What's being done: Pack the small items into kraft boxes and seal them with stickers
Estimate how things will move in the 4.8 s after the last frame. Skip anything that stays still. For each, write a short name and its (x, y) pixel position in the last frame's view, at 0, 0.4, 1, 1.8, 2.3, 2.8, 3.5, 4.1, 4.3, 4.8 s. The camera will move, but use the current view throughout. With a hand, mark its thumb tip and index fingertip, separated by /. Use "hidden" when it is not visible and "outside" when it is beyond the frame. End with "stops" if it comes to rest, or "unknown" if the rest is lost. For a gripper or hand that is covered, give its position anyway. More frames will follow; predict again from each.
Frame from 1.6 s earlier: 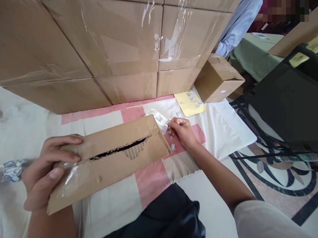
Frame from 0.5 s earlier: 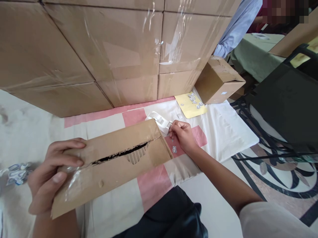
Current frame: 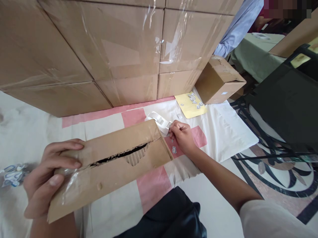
kraft box with torn top seam: (111, 167) (114, 163) (122, 161) (124, 187) (124, 187) (125, 172) (127, 162) (128, 157) stops
small clear sticker: (169, 126) (170, 126) (187, 159) hidden outside (29, 234) (72, 181) (82, 169) (81, 167) (82, 166)
left hand: (65, 167)/(78, 168) (66, 168)/(79, 165) (51, 185)/(70, 171) unknown
right hand: (170, 128)/(179, 137) (171, 128)/(178, 137) (185, 158)/(183, 176) unknown

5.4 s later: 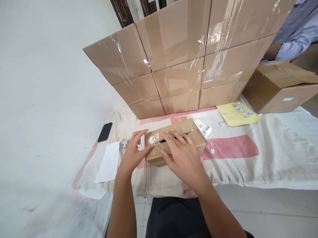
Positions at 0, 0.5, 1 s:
left hand: (151, 144)/(149, 131) (153, 138)/(149, 128) (155, 142)/(151, 130)

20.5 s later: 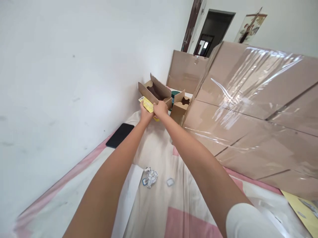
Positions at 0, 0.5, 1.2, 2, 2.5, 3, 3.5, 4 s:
kraft box with notched flaps: (159, 97) (176, 153) outside outside hidden hidden hidden hidden
yellow product carton: (163, 129) (177, 226) outside hidden hidden hidden hidden hidden
right hand: (154, 104)/(155, 106) (206, 207)/(208, 224) outside outside unknown

